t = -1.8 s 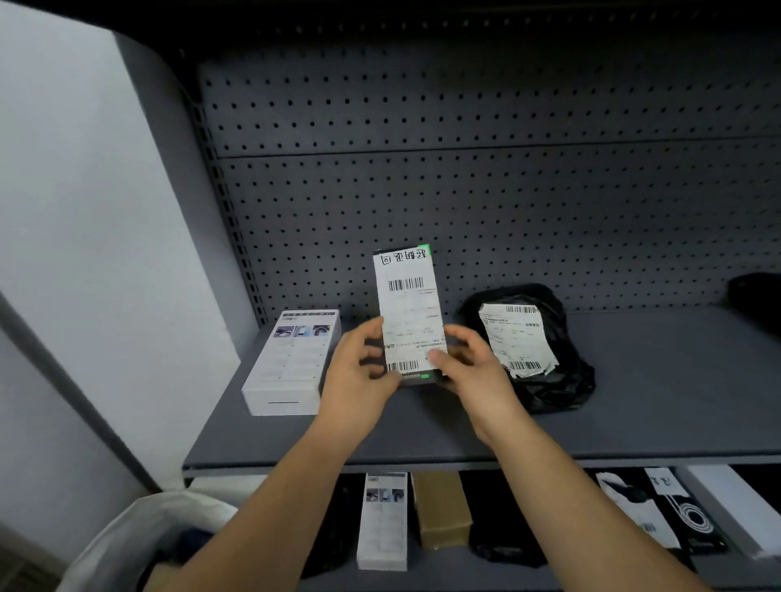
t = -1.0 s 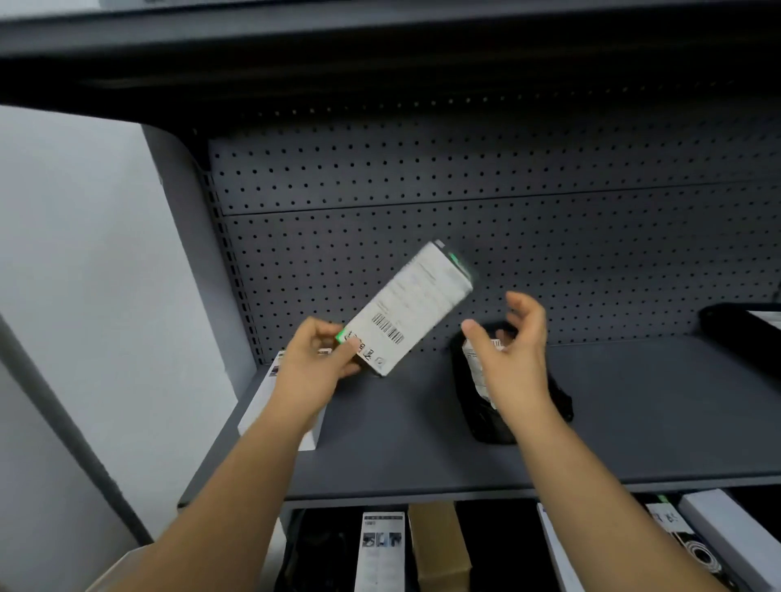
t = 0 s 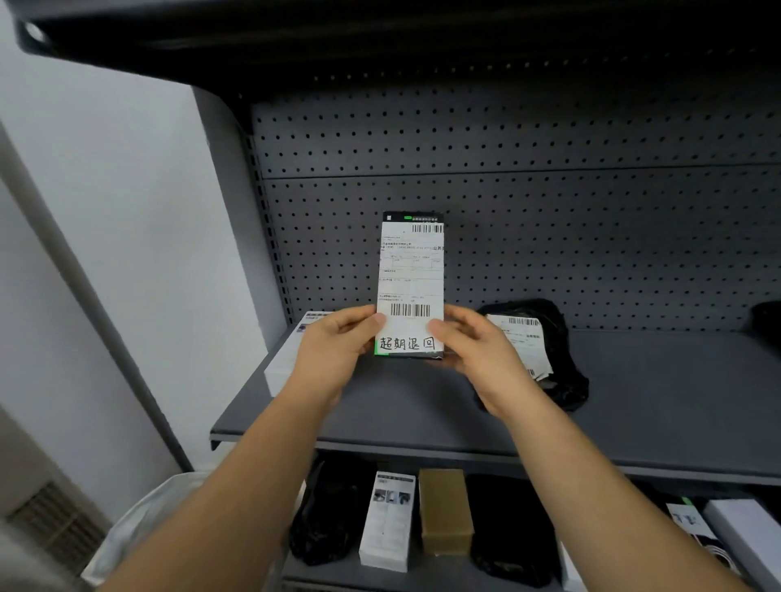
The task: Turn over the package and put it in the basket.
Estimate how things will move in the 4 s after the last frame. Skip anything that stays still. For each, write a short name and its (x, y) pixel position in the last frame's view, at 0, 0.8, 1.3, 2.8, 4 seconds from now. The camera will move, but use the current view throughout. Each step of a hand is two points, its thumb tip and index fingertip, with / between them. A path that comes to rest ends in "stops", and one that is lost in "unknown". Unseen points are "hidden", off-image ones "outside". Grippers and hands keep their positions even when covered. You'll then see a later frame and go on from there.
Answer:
slim black box with green marks and white label: (410, 286) (466, 298) hidden hidden hidden
left hand: (380, 319)/(384, 311) (398, 347)/(406, 316) outside unknown
right hand: (430, 325)/(429, 310) (483, 365)/(469, 358) unknown

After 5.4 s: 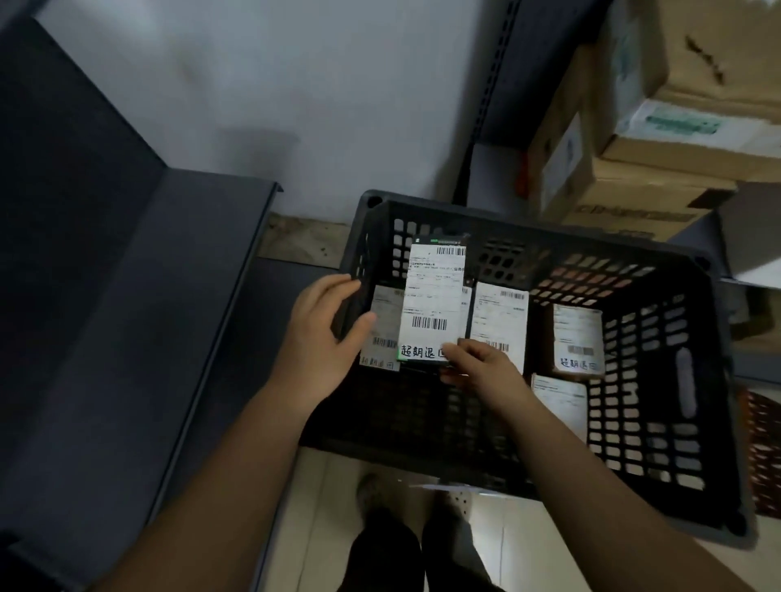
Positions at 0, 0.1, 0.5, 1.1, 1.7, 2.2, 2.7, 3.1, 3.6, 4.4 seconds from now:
slim black box with green marks and white label: (432, 302) (417, 307) (391, 319) (387, 322) (385, 324) (385, 324) (385, 324) (385, 324) hidden hidden
left hand: (370, 314)/(357, 285) (367, 298)/(357, 272) (351, 274)/(343, 248) (343, 289)/(337, 266) (345, 301)/(340, 276) (338, 314)/(334, 284) (340, 365)/(321, 302) unknown
right hand: (443, 347)/(440, 357) (429, 346)/(424, 348) (397, 345)/(409, 331) (391, 342)/(405, 341) (423, 351)/(436, 329) (429, 359)/(448, 328) (446, 374)/(446, 301) unknown

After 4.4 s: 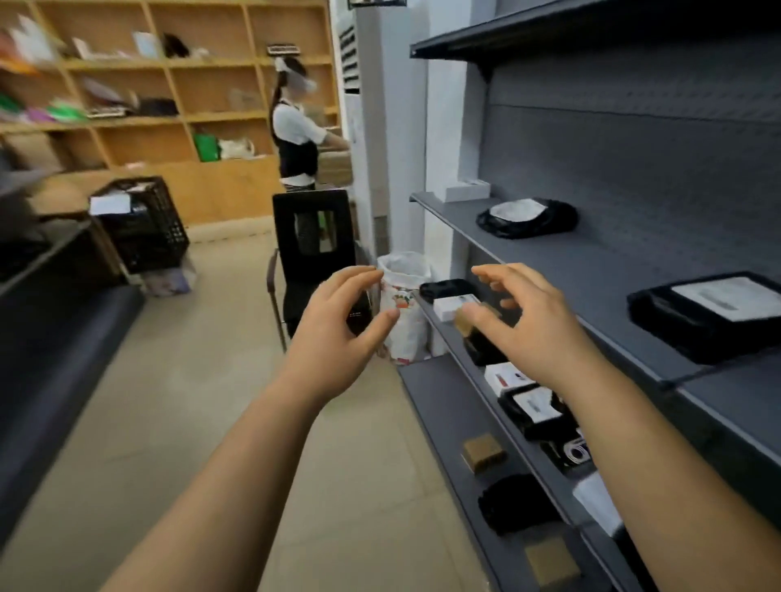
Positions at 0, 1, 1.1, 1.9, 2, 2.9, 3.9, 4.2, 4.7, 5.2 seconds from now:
white box with red logo and shipping label: (464, 190) (464, 190) (464, 190) (464, 190) (462, 192) (470, 187) (474, 198) stops
left hand: (394, 307)/(385, 271) (393, 181)/(395, 170) (399, 175)/(402, 165) (439, 185)/(446, 179) (438, 189)/(444, 184) (447, 184)/(453, 181) (454, 187)/(460, 185) (460, 186)/(469, 184) (457, 182)/(463, 179) (451, 186)/(450, 190)
right hand: (467, 306)/(469, 272) (422, 185)/(431, 176) (429, 181)/(437, 172) (448, 181)/(460, 179) (448, 185)/(460, 185) (457, 173)/(468, 182) (465, 190)/(469, 191) (454, 193)/(471, 190) (465, 198)/(467, 195) (459, 190)/(467, 196)

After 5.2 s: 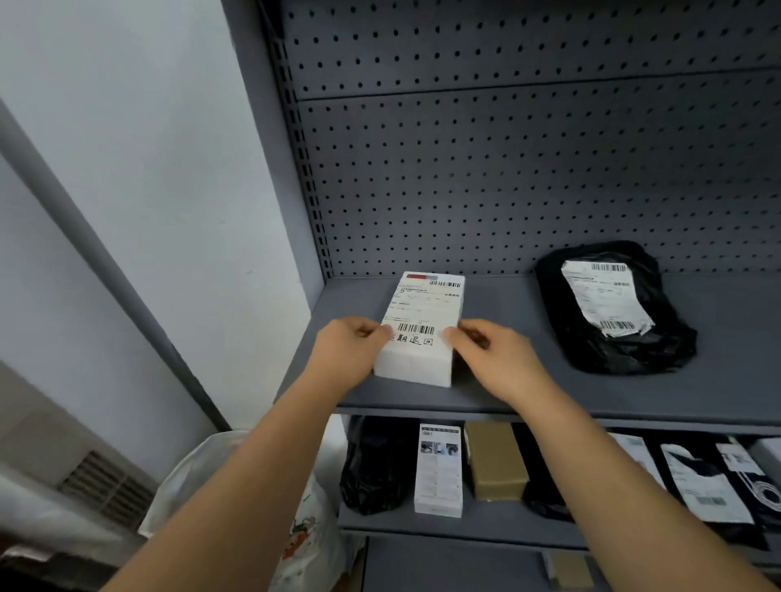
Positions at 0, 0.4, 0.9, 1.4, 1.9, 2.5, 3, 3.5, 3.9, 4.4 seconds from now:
white box with red logo and shipping label: (422, 325) (433, 319) (440, 258) (428, 257) (413, 242) outside hidden hidden hidden hidden
left hand: (386, 325)/(388, 335) (399, 330)/(412, 334) (407, 331)/(417, 295) (387, 329)/(392, 294) (354, 308)/(365, 272) outside unknown
right hand: (448, 327)/(449, 326) (463, 332)/(471, 355) (485, 323)/(479, 283) (470, 329)/(473, 295) (430, 337)/(428, 308) outside unknown

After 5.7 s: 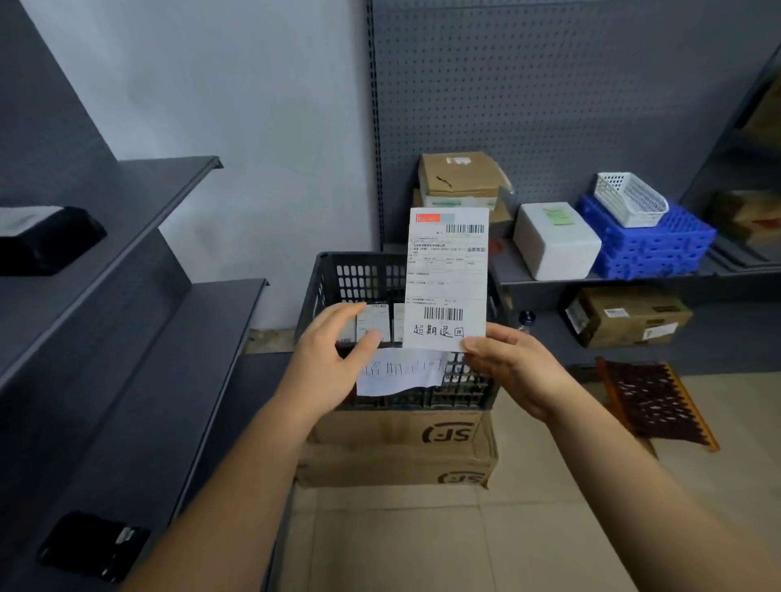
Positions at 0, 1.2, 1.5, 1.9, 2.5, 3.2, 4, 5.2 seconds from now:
white box with red logo and shipping label: (445, 280) (381, 298) (374, 307) (374, 311) (360, 274) hidden hidden hidden
left hand: (374, 332)/(367, 300) (358, 297)/(358, 289) (348, 305)/(344, 300) (347, 308)/(344, 302) (333, 252)/(330, 241) (72, 420)/(4, 414) unknown
right hand: (465, 345)/(453, 331) (392, 323)/(389, 323) (382, 331)/(380, 330) (383, 330)/(385, 334) (363, 252)/(366, 242) (150, 339)/(115, 322) unknown

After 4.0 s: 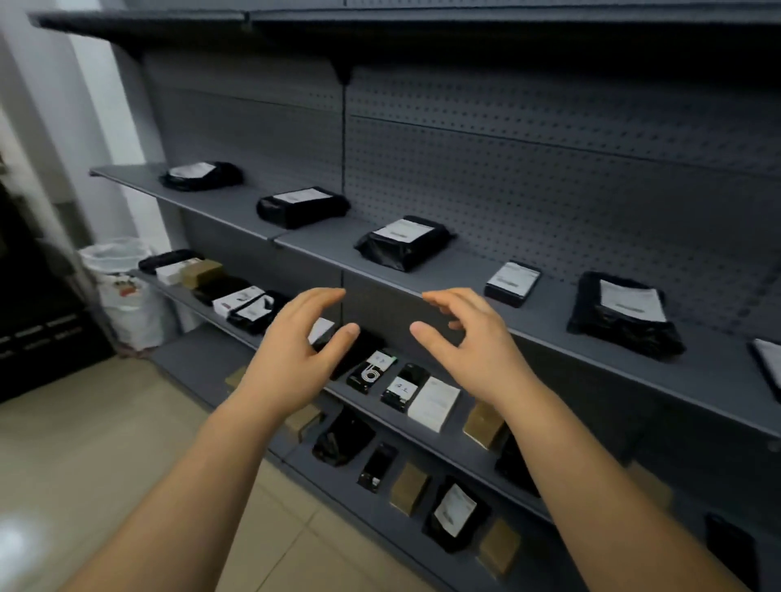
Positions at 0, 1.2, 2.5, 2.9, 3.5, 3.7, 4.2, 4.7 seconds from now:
left hand: (355, 324)/(350, 289) outside (91, 231)/(100, 229) (124, 248)/(133, 243) (152, 264)/(164, 258) (150, 265)/(162, 258) (149, 256)/(155, 255) (145, 253)/(153, 248)
right hand: (415, 322)/(417, 295) (4, 209)/(11, 201) (109, 238)/(124, 239) (135, 251)/(148, 252) (155, 262)/(167, 256) (159, 265)/(169, 259) (159, 264)/(166, 259) (156, 248)/(163, 252)

